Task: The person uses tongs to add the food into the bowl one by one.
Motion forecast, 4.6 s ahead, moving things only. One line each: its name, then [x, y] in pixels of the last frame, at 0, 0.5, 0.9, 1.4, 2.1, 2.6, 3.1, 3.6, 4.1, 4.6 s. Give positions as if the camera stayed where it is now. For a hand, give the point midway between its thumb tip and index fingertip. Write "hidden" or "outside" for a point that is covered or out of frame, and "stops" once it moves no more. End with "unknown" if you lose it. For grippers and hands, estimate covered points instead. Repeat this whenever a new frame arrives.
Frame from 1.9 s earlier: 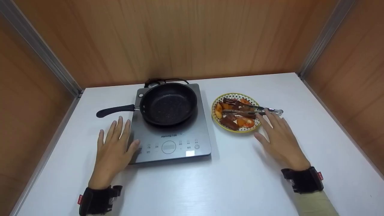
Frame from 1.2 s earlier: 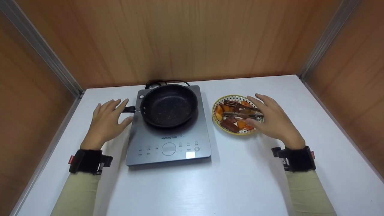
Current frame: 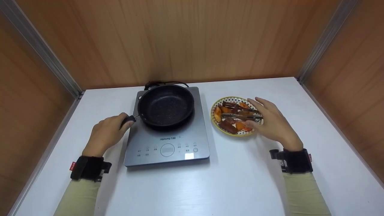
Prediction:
left hand: [127, 125] [133, 133] [137, 136] stops
right hand: [245, 111] [244, 111] [244, 112] [245, 111] [249, 113] [249, 117] [251, 117] [246, 118] [244, 118] [243, 118]

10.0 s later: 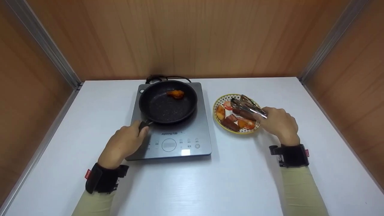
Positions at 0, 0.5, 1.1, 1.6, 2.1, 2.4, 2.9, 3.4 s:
metal tongs: [251, 107] [248, 111] [249, 111] [250, 110] [252, 108] [254, 105] [250, 101] [231, 101]
dark red meat piece: hidden [237, 106] [237, 106] [240, 105] [241, 104] [242, 101] [236, 95] [212, 94]
right hand: [254, 113] [251, 116] [253, 117] [253, 116] [256, 114] [259, 111] [255, 107] [235, 107]

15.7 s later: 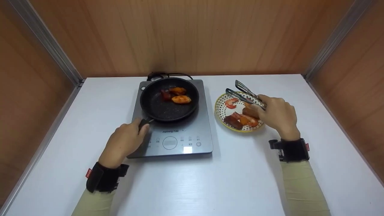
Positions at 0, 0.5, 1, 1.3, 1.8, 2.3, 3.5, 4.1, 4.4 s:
metal tongs: [248, 97] [263, 99] [264, 104] [264, 106] [261, 106] [263, 106] [261, 107] [262, 103] [264, 101]
orange chicken wing: [249, 105] [249, 105] [249, 105] [249, 105] [249, 102] [248, 102] [246, 101] [248, 100] [248, 97]
right hand: [252, 101] [264, 105] [266, 109] [267, 112] [264, 110] [265, 111] [263, 111] [265, 108] [265, 106]

